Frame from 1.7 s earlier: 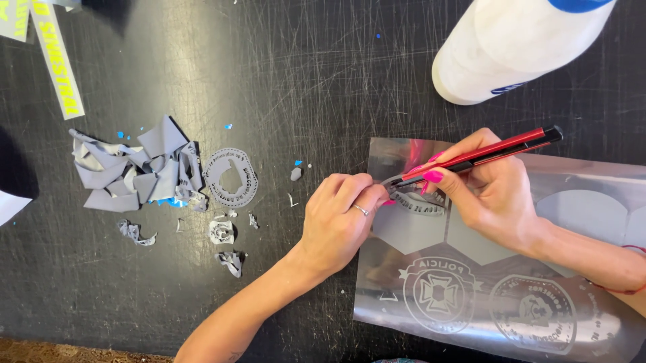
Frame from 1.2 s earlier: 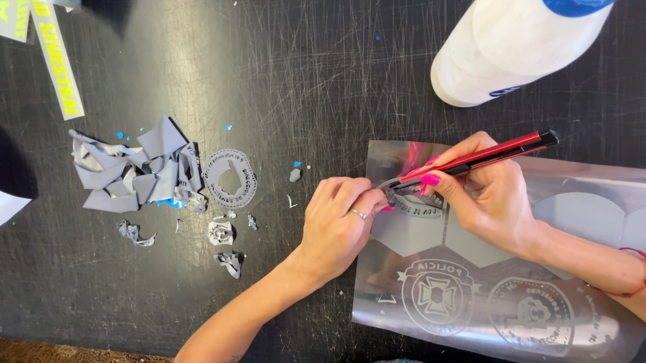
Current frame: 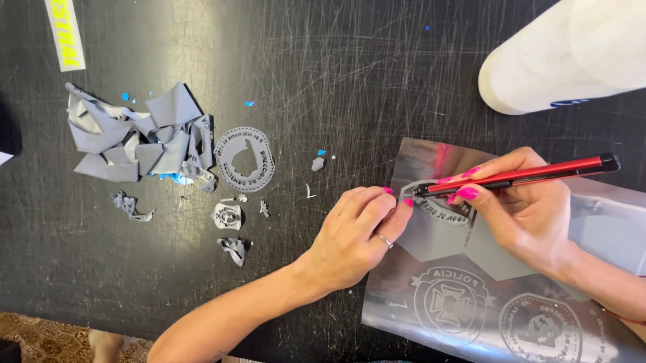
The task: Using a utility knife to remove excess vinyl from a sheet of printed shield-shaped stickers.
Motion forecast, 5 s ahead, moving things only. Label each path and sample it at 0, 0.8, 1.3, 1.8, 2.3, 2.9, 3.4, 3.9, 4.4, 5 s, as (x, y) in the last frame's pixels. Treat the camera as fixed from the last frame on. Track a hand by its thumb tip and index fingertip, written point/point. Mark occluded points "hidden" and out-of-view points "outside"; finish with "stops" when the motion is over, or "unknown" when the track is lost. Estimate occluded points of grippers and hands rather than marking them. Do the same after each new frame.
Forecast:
left hand: (402, 210)/(406, 203) (425, 238)/(425, 218) (414, 249)/(421, 226) (409, 252)/(420, 231) (404, 220)/(405, 208) (398, 193)/(406, 198) (402, 193)/(410, 196) (425, 246)/(414, 223) (426, 236)/(422, 214) (420, 240)/(418, 214)

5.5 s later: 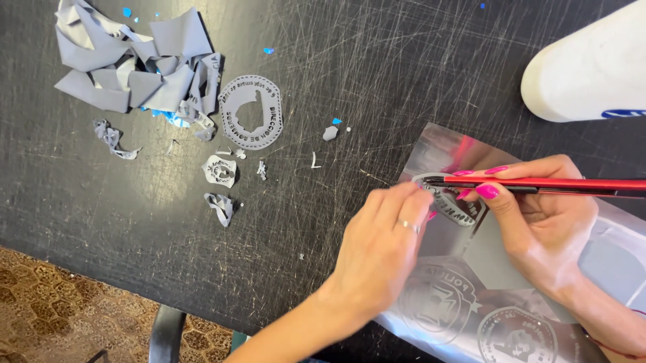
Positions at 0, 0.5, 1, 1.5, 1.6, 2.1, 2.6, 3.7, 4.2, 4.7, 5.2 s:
red and black utility knife: (537, 186) (545, 186) (549, 185) (548, 185) (544, 186) (538, 187) (538, 187) (536, 186) (568, 161) outside (624, 277)
clear sheet with gray vinyl shield stickers: (527, 277) (527, 277) (527, 277) (527, 277) (527, 277) (527, 277) (527, 277) (527, 277) (540, 283) (571, 311) (587, 326)
left hand: (416, 217)/(426, 195) (415, 195)/(423, 197) (408, 221)/(425, 206) (406, 196)/(416, 187) (399, 194)/(416, 189) (400, 192)/(413, 189) (402, 194)/(413, 189) (402, 210)/(415, 212) (373, 233)/(400, 240) (389, 242)/(398, 244) (459, 279)/(461, 251)
right hand: (487, 183)/(504, 181) (488, 185)/(491, 184) (489, 184)/(500, 183) (486, 185)/(499, 181) (481, 187)/(497, 182) (477, 188)/(488, 183) (478, 188)/(489, 185) (477, 188)/(489, 180) (523, 166)/(519, 161) outside (587, 259)/(580, 254)

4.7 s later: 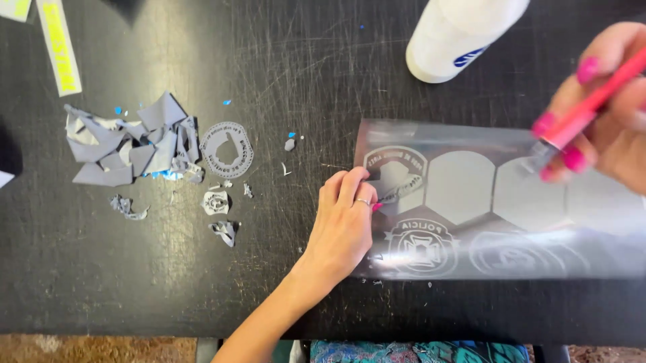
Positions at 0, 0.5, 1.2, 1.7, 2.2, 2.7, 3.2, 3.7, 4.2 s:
red and black utility knife: (598, 101) (517, 155) (531, 149) (535, 150) (542, 203) (485, 270) (518, 208) (511, 203) (502, 196)
clear sheet with gray vinyl shield stickers: (510, 202) (525, 208) (522, 199) (518, 201) (498, 197) (490, 198) (496, 207) (484, 210) (484, 210)
left hand: (361, 204)/(367, 202) (419, 208)/(409, 185) (424, 195)/(425, 196) (415, 192)/(416, 196) (416, 181)/(413, 186) (412, 179)/(420, 182) (403, 211)/(400, 211) (400, 214)/(389, 221) (394, 218)/(404, 195)
right hand: (610, 91)/(582, 83) (490, 153)/(487, 153) (502, 143)/(498, 144) (506, 145)/(503, 144) (510, 203)/(502, 194) (449, 253)/(448, 238) (482, 211)/(476, 200) (470, 205)/(480, 194) (468, 200)/(478, 197)

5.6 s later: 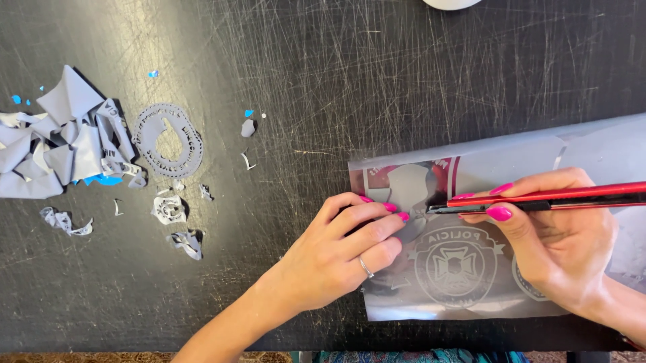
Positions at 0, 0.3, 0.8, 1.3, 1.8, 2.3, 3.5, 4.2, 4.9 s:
red and black utility knife: (547, 201) (547, 201) (542, 202) (542, 203) (545, 205) (543, 205) (549, 214) (542, 206) (535, 209)
left hand: (390, 238)/(388, 246) (383, 231)/(387, 243) (395, 238)/(403, 242) (420, 250)/(413, 227) (407, 230)/(410, 229) (408, 233)/(411, 225) (408, 230)/(413, 226) (398, 227)/(403, 224) (398, 227)/(414, 225)

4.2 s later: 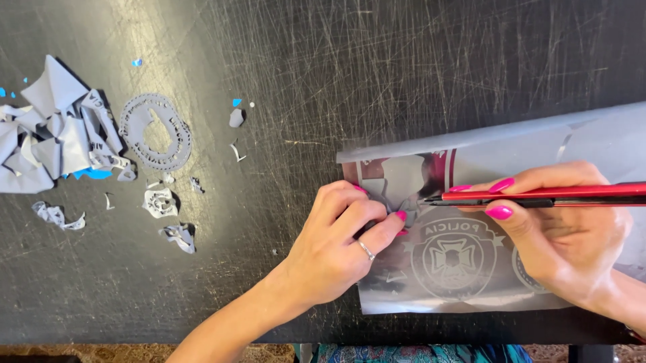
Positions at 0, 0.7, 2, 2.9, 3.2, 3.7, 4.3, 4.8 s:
red and black utility knife: (545, 197) (537, 200) (538, 193) (529, 200) (531, 199) (530, 197) stops
left hand: (393, 218)/(397, 216) (393, 219)/(409, 217) (358, 220)/(373, 216) (384, 218)/(400, 206) (383, 218)/(398, 205) (376, 217)/(393, 209) (360, 215)/(376, 217) (360, 224)/(369, 227)
right hand: (498, 203)/(513, 188) (492, 204)/(503, 191) (497, 201)/(513, 183) (483, 208)/(506, 190) (478, 207)/(498, 193) (474, 205)/(491, 209) (476, 203)/(493, 207) (479, 199)/(481, 200)

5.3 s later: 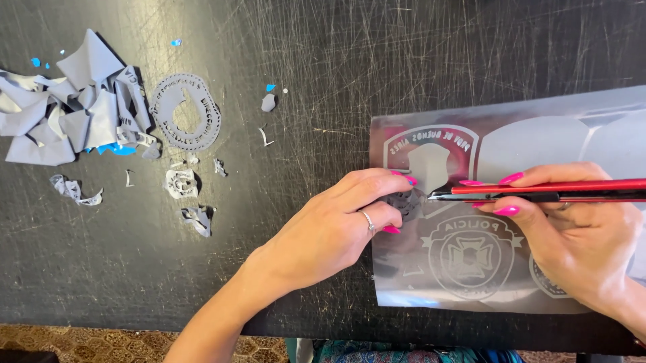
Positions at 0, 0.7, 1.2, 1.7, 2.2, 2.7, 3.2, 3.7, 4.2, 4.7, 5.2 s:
left hand: (380, 220)/(388, 224) (377, 216)/(385, 228) (366, 204)/(382, 215) (378, 205)/(393, 210) (409, 224)/(393, 218) (411, 211)/(408, 201) (412, 209)/(423, 208) (411, 212)/(419, 208) (413, 214)/(422, 209) stops

